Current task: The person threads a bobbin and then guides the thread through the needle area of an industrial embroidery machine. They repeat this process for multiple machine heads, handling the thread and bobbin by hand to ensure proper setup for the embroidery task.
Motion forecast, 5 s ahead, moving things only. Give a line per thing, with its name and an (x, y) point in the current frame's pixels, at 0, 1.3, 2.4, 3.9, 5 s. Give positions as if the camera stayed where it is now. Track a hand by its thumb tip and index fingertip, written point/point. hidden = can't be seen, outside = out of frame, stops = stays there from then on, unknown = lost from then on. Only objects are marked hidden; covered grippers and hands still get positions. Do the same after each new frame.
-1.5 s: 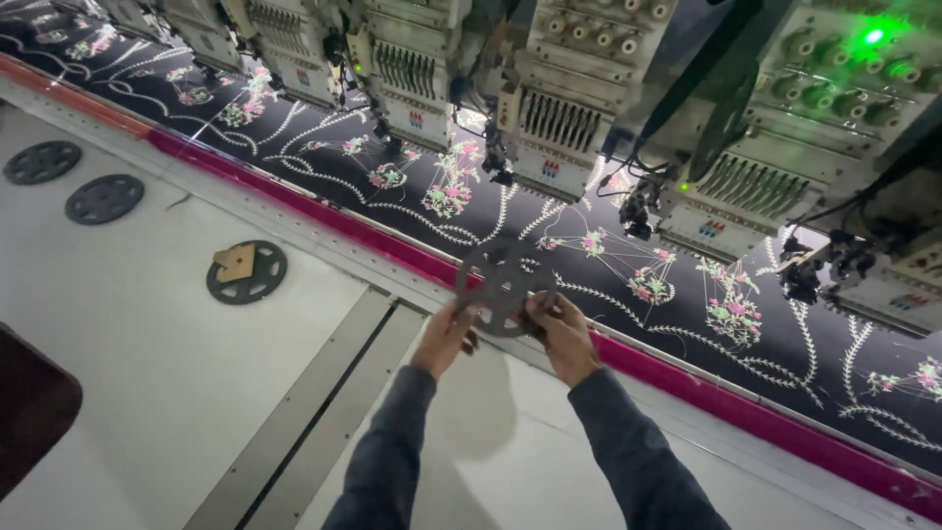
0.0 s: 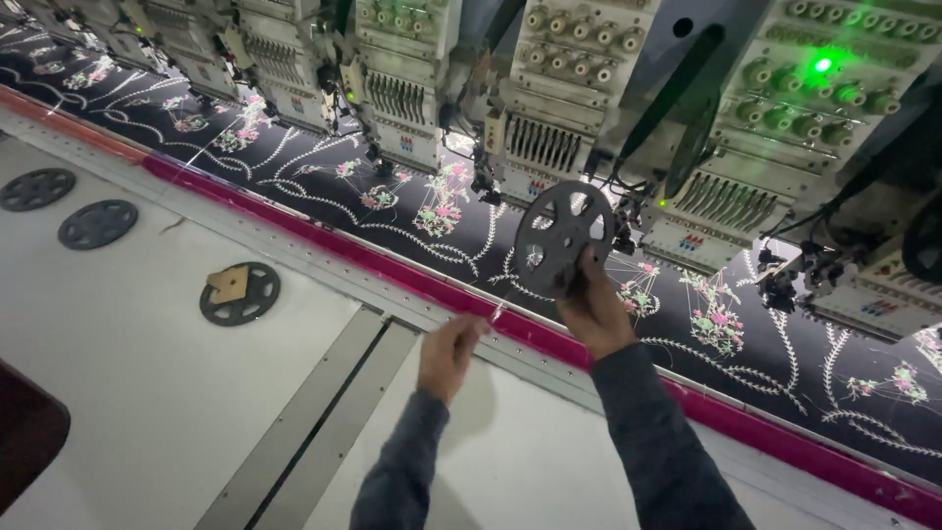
black spoked plastic reel: (564, 240) (551, 236) (525, 260) (439, 127) (452, 82)
left hand: (481, 331)/(485, 324) (510, 367)/(513, 362) (490, 323)/(499, 321) (435, 127)/(435, 140) (451, 91)/(446, 95)
right hand: (582, 242)/(574, 235) (551, 264)/(546, 252) (547, 262)/(523, 248) (449, 96)/(456, 100) (465, 79)/(461, 77)

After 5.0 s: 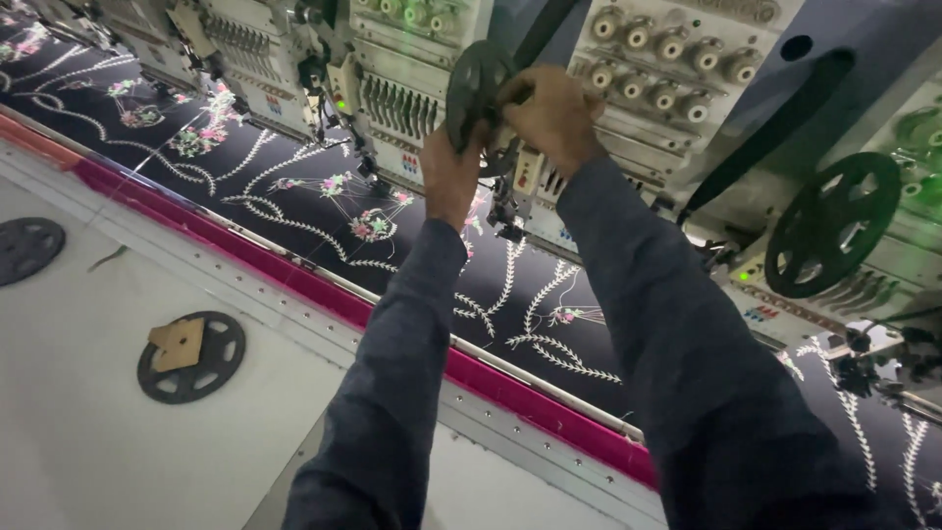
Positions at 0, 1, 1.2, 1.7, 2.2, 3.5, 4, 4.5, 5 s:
black spoked plastic reel: (480, 100) (502, 109) (501, 116) (502, 114) (503, 133) stops
left hand: (486, 123)/(476, 123) (491, 114)/(484, 83) (498, 114)/(485, 77) (507, 107)/(508, 101) (486, 250)/(498, 246) (488, 286)/(488, 278) (487, 250)/(488, 243) (480, 223)/(479, 220) (485, 218)/(486, 217)
right hand: (506, 107)/(501, 103) (524, 78)/(507, 90) (523, 75)/(513, 94) (502, 87)/(490, 41) (546, 249)/(546, 228) (473, 294)/(480, 289) (484, 258)/(486, 254) (493, 261)/(492, 257) (492, 259)/(491, 256)

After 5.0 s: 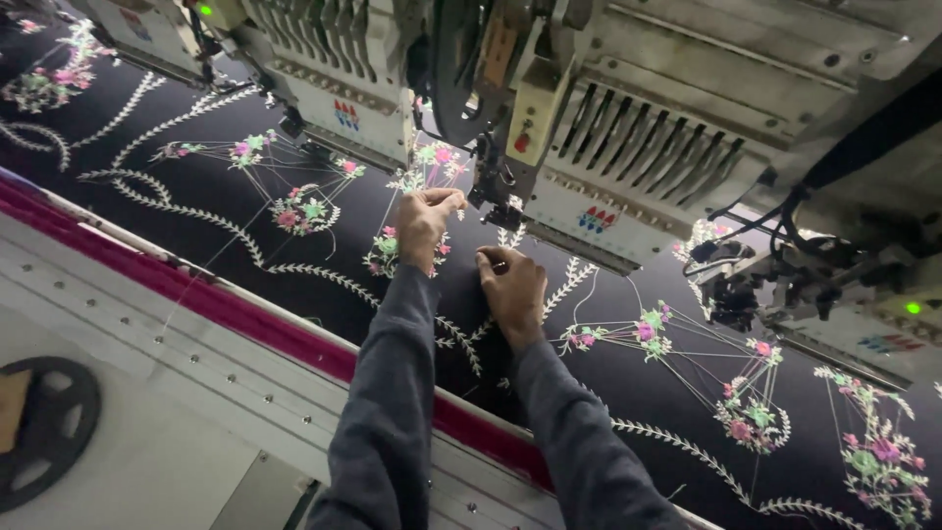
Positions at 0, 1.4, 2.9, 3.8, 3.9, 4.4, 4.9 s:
left hand: (465, 195)/(466, 192) (467, 200)/(467, 196) (471, 203)/(469, 198) (477, 206)/(473, 199) (477, 206)/(474, 199) (470, 207)/(469, 196) (476, 211)/(475, 200)
right hand: (477, 255)/(475, 250) (478, 255)/(475, 250) (487, 213)/(474, 220) stops

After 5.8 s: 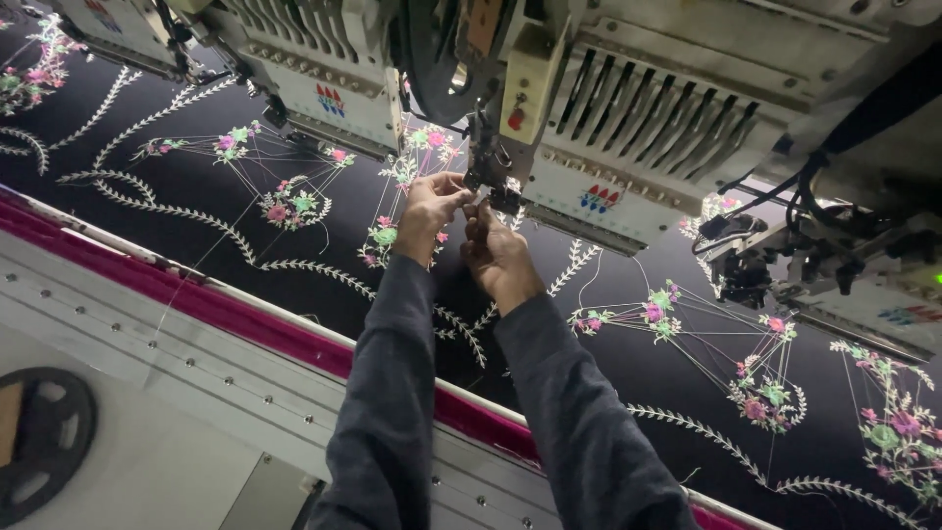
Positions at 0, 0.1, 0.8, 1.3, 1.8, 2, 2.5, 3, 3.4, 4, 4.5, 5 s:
left hand: (471, 196)/(471, 182) (472, 197)/(473, 184) (473, 198)/(473, 188) (474, 195)/(474, 183) (473, 197)/(473, 185) (478, 195)/(473, 178) (471, 197)/(469, 182) (479, 196)/(475, 189) (481, 196)/(478, 190) (468, 203)/(462, 195) (490, 217)/(489, 192) (497, 221)/(495, 199)
right hand: (485, 200)/(475, 208) (486, 198)/(477, 208) (484, 198)/(475, 209) (486, 201)/(477, 211) (485, 199)/(475, 209) (486, 201)/(476, 210) (487, 199)/(475, 205) (485, 239)/(506, 206) (474, 245)/(498, 206) (475, 241)/(503, 203) (472, 244)/(498, 203) (470, 239)/(499, 194)

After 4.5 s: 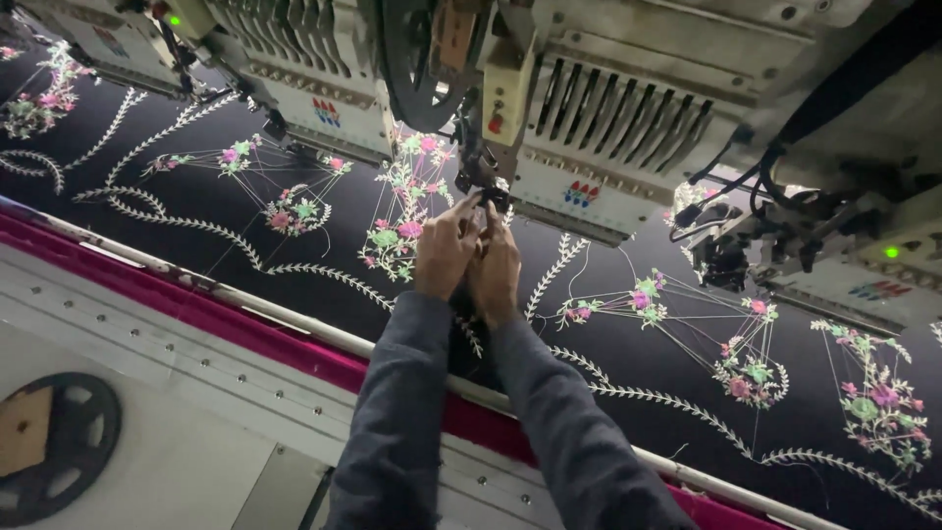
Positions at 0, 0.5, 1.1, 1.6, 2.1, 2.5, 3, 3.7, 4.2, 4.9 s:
left hand: (482, 218)/(479, 195) (489, 222)/(486, 201) (490, 220)/(488, 200) (488, 223)/(488, 201) (486, 221)/(488, 199) (485, 234)/(480, 232) (480, 234)/(480, 230) (497, 264)/(496, 261) (487, 254)/(487, 258) outside
right hand: (466, 245)/(489, 204) (463, 240)/(489, 196) (460, 236)/(483, 199) (475, 235)/(492, 212) (473, 231)/(494, 221) (478, 255)/(517, 208) (479, 256)/(497, 220) (530, 306)/(513, 282) (534, 349)/(522, 322) outside

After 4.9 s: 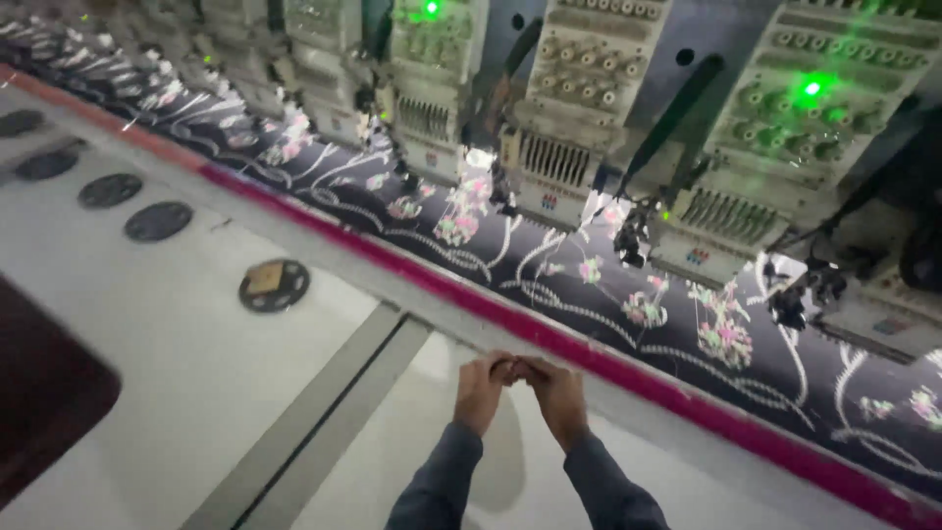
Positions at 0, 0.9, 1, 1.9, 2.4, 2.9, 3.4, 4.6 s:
black spoked plastic reel: (274, 286) (274, 286) (274, 286) (274, 286) (274, 286) (274, 286) (274, 286) (485, 421)
brown cardboard square: (265, 277) (265, 277) (265, 277) (265, 277) (265, 277) (265, 277) (265, 277) (477, 413)
left hand: (509, 365)/(517, 362) outside outside outside outside outside outside (447, 420)/(472, 382)
right hand: (525, 366)/(512, 364) outside outside outside outside outside outside (447, 431)/(499, 399)

